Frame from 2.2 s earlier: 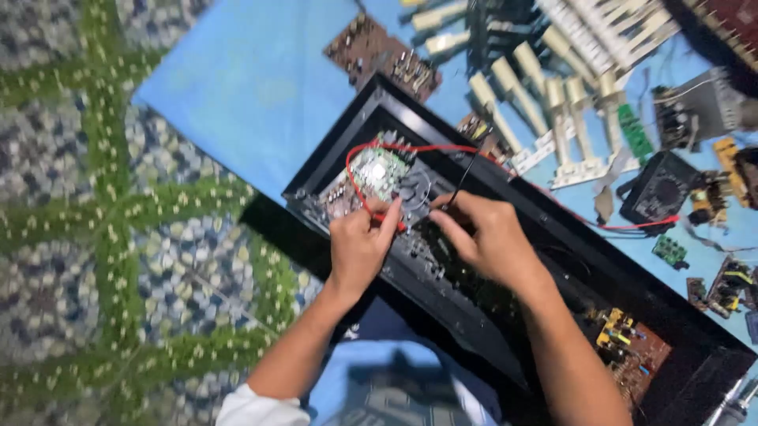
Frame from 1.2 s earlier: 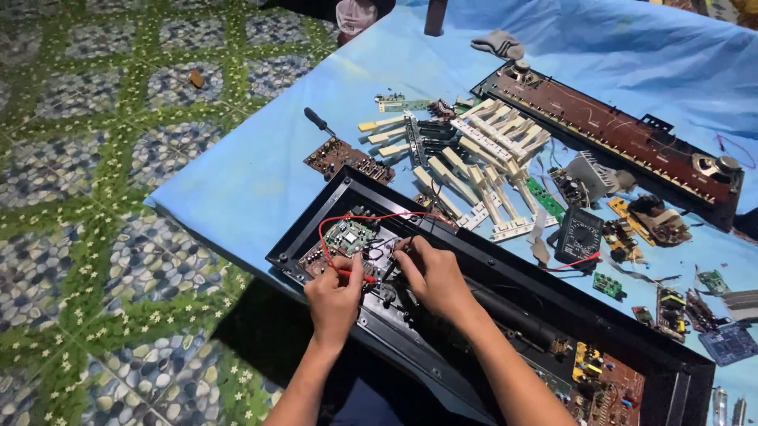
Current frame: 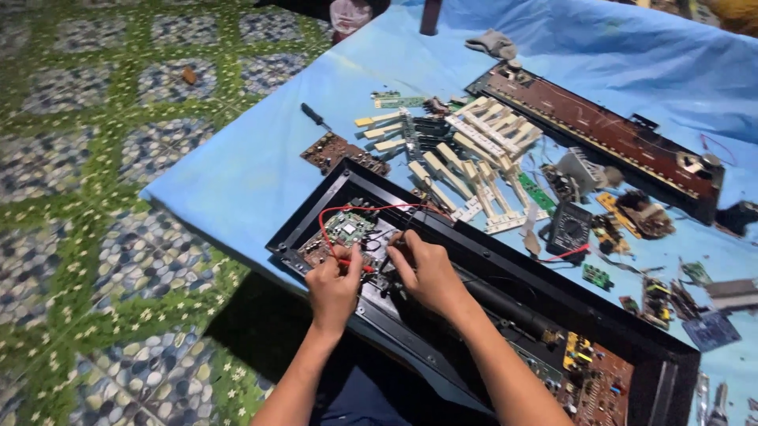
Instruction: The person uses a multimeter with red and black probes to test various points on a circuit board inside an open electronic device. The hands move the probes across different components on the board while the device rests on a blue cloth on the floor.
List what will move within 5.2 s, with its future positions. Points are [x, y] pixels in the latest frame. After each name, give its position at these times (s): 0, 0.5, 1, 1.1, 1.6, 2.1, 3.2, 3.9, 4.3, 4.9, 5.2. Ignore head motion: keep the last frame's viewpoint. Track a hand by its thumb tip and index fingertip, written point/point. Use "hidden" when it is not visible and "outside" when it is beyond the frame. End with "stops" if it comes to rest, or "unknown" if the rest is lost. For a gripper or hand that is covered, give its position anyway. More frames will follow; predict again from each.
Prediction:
red multimeter probe: [346, 264] [357, 249] [378, 222] [382, 216] [380, 220] [372, 221] [378, 214] [379, 213] [383, 210] [391, 203] [390, 204]
black multimeter probe: [392, 250] [405, 234] [425, 202] [430, 194] [421, 199] [418, 197] [418, 190] [418, 190] [422, 185] [430, 186] [429, 184]
left hand: [359, 246]/[357, 260] [369, 230]/[367, 246] [394, 207]/[387, 220] [397, 200]/[390, 217] [393, 203]/[389, 220] [383, 203]/[382, 223] [391, 197]/[389, 215] [392, 196]/[389, 215] [397, 192]/[394, 212] [410, 187]/[402, 206] [409, 186]/[402, 204]
right hand: [388, 252]/[393, 245] [401, 239]/[403, 232] [420, 209]/[424, 201] [428, 201]/[433, 190] [422, 200]/[426, 195] [418, 198]/[420, 192] [419, 190]/[419, 185] [418, 192]/[419, 186] [421, 190]/[423, 184] [431, 186]/[433, 184] [430, 185]/[432, 182]

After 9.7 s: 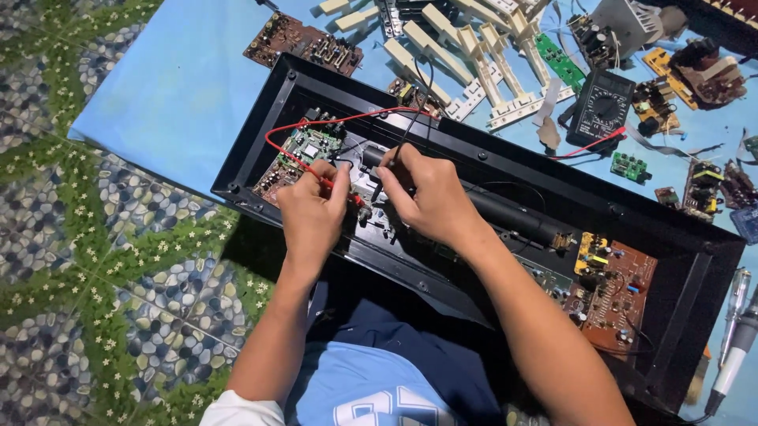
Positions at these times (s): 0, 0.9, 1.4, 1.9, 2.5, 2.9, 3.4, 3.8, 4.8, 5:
red multimeter probe: [329, 185] [331, 184] [331, 184] [330, 187] [330, 187] [335, 186] [336, 182] [339, 177] [343, 171] [340, 171]
left hand: [350, 167]/[343, 188] [348, 165]/[343, 188] [351, 166]/[344, 188] [350, 168]/[343, 192] [347, 166]/[343, 191] [352, 166]/[348, 188] [354, 164]/[348, 186] [360, 160]/[349, 185] stops

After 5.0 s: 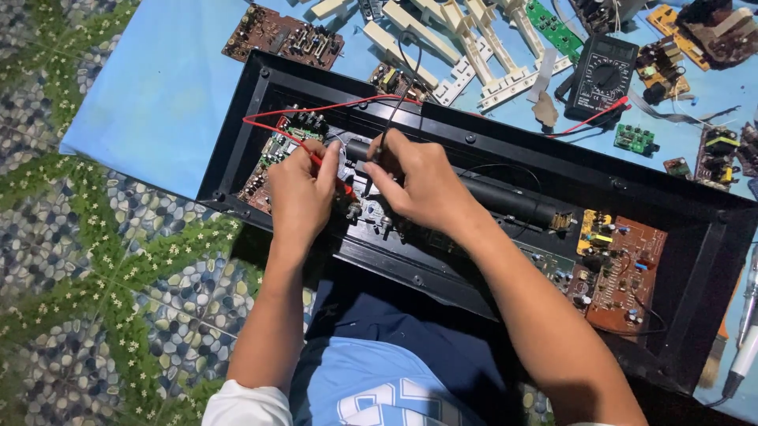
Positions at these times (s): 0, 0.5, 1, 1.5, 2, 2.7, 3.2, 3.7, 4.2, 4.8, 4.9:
red multimeter probe: [321, 164] [324, 167] [323, 170] [322, 169] [323, 171] [324, 170] [324, 172] [324, 179] [326, 188] [333, 179] [333, 175]
left hand: [338, 147]/[334, 173] [340, 148]/[337, 173] [339, 152]/[335, 175] [338, 151]/[336, 176] [337, 150]/[335, 175] [336, 152]/[336, 177] [337, 153]/[334, 176] [340, 160]/[336, 184] [343, 169]/[337, 192] [349, 160]/[340, 187] [351, 157]/[341, 185]

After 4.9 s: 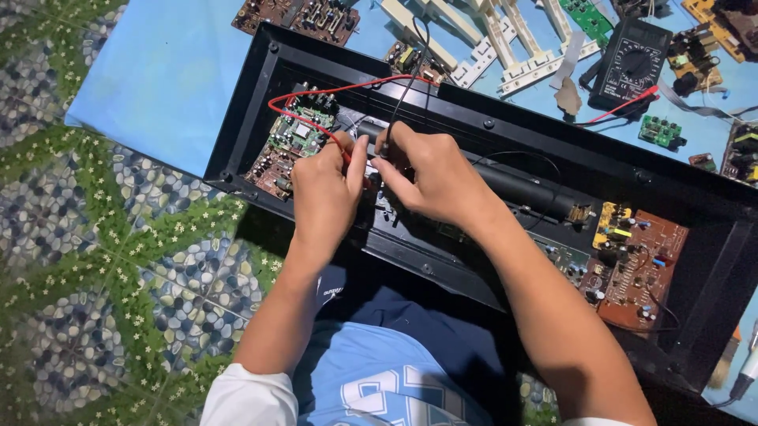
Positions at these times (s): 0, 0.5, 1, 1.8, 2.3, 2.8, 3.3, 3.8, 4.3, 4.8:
red multimeter probe: [347, 157] [352, 147] [345, 146] [359, 159] [354, 171] [353, 230] [347, 229] [352, 215] [342, 210] [340, 206]
left hand: [367, 139]/[354, 168] [369, 133]/[356, 152] [363, 126]/[355, 154] [382, 143]/[371, 171] [373, 156]/[361, 183] [380, 197]/[376, 211] [371, 193]/[367, 214] [369, 191]/[365, 209] [359, 184]/[357, 204] [356, 181]/[355, 202]
right hand: [381, 161]/[383, 149] [382, 163]/[385, 150] [386, 157]/[388, 146] [385, 170]/[392, 161] [385, 170]/[391, 161] [384, 171]/[392, 161] [384, 171]/[391, 162] [383, 170]/[390, 161] stops

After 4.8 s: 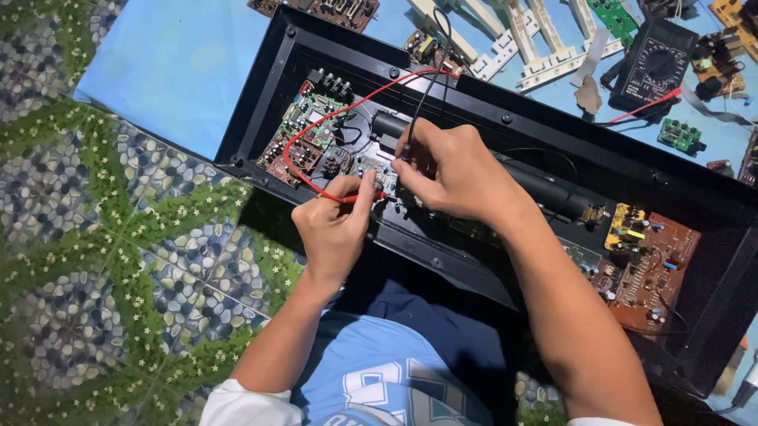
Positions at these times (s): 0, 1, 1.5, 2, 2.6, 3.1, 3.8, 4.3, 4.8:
red multimeter probe: [358, 198] [357, 196] [368, 177] [366, 163] [349, 134] [351, 133] [352, 146] stops
black multimeter probe: [405, 151] [409, 149] [435, 133] [427, 125] [413, 106] [410, 103] [402, 124] stops
left hand: [375, 173]/[373, 194] [375, 171]/[371, 194] [388, 153]/[383, 177] [387, 141]/[382, 166] [366, 111]/[364, 134] [371, 115]/[367, 135] [371, 126]/[368, 149] stops
right hand: [400, 164]/[405, 157] [405, 162]/[411, 151] [432, 143]/[434, 134] [423, 138]/[424, 127] [411, 115]/[407, 105] [408, 112]/[405, 104] [402, 133]/[397, 124] stops

